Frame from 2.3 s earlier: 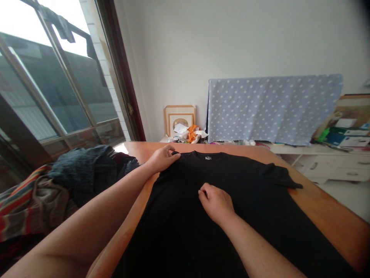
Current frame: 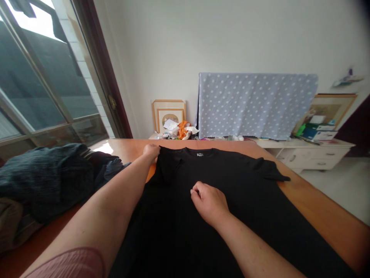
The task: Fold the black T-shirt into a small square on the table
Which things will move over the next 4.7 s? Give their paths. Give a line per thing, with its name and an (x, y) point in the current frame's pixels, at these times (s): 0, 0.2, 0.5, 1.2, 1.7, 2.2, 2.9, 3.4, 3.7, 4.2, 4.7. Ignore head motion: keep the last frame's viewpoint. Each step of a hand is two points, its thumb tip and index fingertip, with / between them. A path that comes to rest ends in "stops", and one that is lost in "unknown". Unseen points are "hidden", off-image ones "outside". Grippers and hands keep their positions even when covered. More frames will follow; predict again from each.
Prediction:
black T-shirt: hidden (213, 209) (212, 210) (211, 210) (212, 213) (215, 223) (206, 243) (207, 230) (207, 242) (198, 257) outside
right hand: (194, 191)/(195, 195) (194, 191)/(195, 195) (194, 191)/(196, 196) (194, 191)/(196, 195) (194, 191)/(196, 195) (194, 193)/(196, 196) (192, 196)/(195, 197) (192, 196)/(195, 198) (195, 193)/(195, 196) (210, 193)/(208, 193) (342, 237)/(324, 230)

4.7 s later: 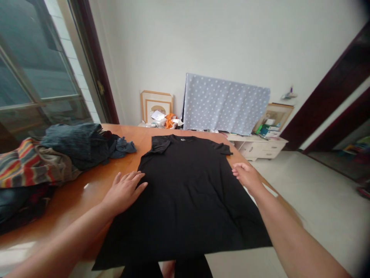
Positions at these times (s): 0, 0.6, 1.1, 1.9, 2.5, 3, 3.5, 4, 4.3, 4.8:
black T-shirt: (185, 189) (185, 189) (185, 189) (185, 178) (185, 178) (182, 176) stops
left hand: (146, 185)/(146, 175) (134, 221)/(140, 198) (144, 222)/(149, 201) (170, 183)/(168, 172) (163, 188)/(165, 175) (163, 189)/(165, 175) (168, 185)/(169, 173) stops
right hand: (235, 167)/(232, 168) (256, 205)/(264, 209) (264, 217)/(273, 227) (245, 166)/(246, 171) unknown

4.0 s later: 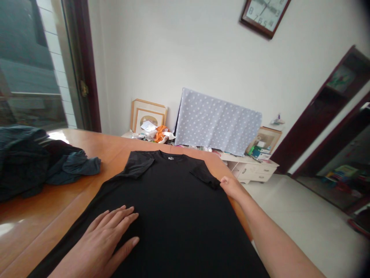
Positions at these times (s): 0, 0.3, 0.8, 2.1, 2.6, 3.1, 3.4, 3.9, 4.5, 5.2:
black T-shirt: (163, 211) (163, 212) (163, 212) outside stops
left hand: (134, 243)/(140, 215) (134, 243)/(139, 215) (135, 243)/(139, 216) (132, 243)/(138, 219) (123, 248)/(124, 235) outside/(93, 269) outside unknown
right hand: (223, 185)/(223, 186) (223, 183)/(221, 183) (218, 185)/(215, 186) (226, 265)/(232, 276) unknown

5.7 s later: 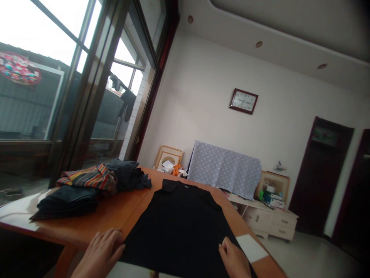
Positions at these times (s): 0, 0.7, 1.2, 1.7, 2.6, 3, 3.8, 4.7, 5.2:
black T-shirt: (183, 227) (183, 227) (186, 226) (187, 228) (185, 231) (186, 231) (187, 231) (186, 248) (187, 257)
left hand: (123, 246)/(123, 241) (124, 246)/(122, 243) (129, 247)/(123, 245) (127, 244)/(118, 252) (123, 243)/(123, 238) (124, 245)/(122, 241) (135, 247)/(127, 249) (119, 259)/(111, 267) (111, 260)/(110, 259)
right hand: (224, 246)/(225, 252) (232, 249)/(233, 256) (258, 272)/outside (262, 277)/outside outside outside outside outside outside

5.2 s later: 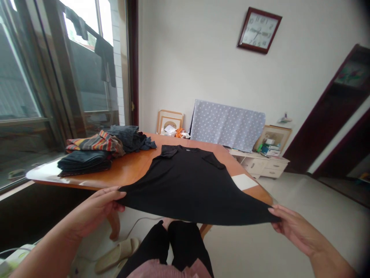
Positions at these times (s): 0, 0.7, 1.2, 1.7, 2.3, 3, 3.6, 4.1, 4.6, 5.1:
black T-shirt: (188, 187) (190, 163) (189, 157) (189, 158) (189, 160) (187, 158) (187, 153) (186, 157) (185, 170) (185, 169)
left hand: (128, 194)/(127, 194) (143, 157)/(144, 156) (154, 141)/(155, 140) (160, 137)/(161, 137) (176, 145)/(174, 146) (172, 149)/(171, 148) (159, 163)/(161, 163) (153, 162)/(154, 166) unknown
right hand: (267, 211)/(269, 209) (249, 172)/(250, 172) (232, 152)/(233, 153) (222, 147)/(223, 147) (208, 149)/(208, 149) (209, 154)/(210, 153) (226, 173)/(222, 169) (230, 175)/(227, 176) (245, 184)/(241, 182) (232, 187)/(229, 184)

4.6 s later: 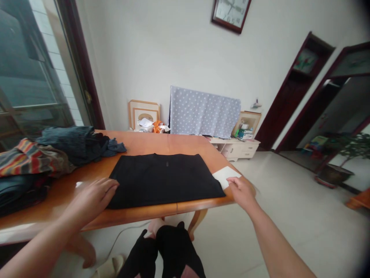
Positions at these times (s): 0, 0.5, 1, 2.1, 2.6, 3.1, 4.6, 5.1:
black T-shirt: (163, 179) (163, 180) (163, 180) (163, 180) (163, 180) (163, 180) (158, 179) (152, 180)
right hand: (230, 183)/(226, 180) (217, 186)/(214, 183) (205, 184)/(206, 177) (201, 181)/(203, 175) (201, 181)/(203, 175) (201, 180)/(203, 174) (206, 178)/(209, 179) unknown

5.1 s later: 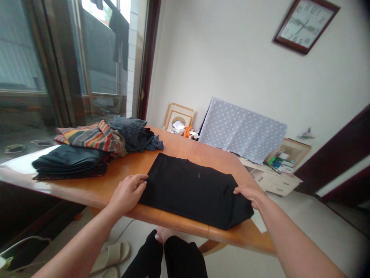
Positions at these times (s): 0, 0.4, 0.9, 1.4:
black T-shirt: (192, 189) (179, 186) (170, 187) (170, 185)
left hand: (146, 182)/(148, 178) (144, 185)/(150, 181) (145, 178)/(146, 174) (135, 182)/(138, 175)

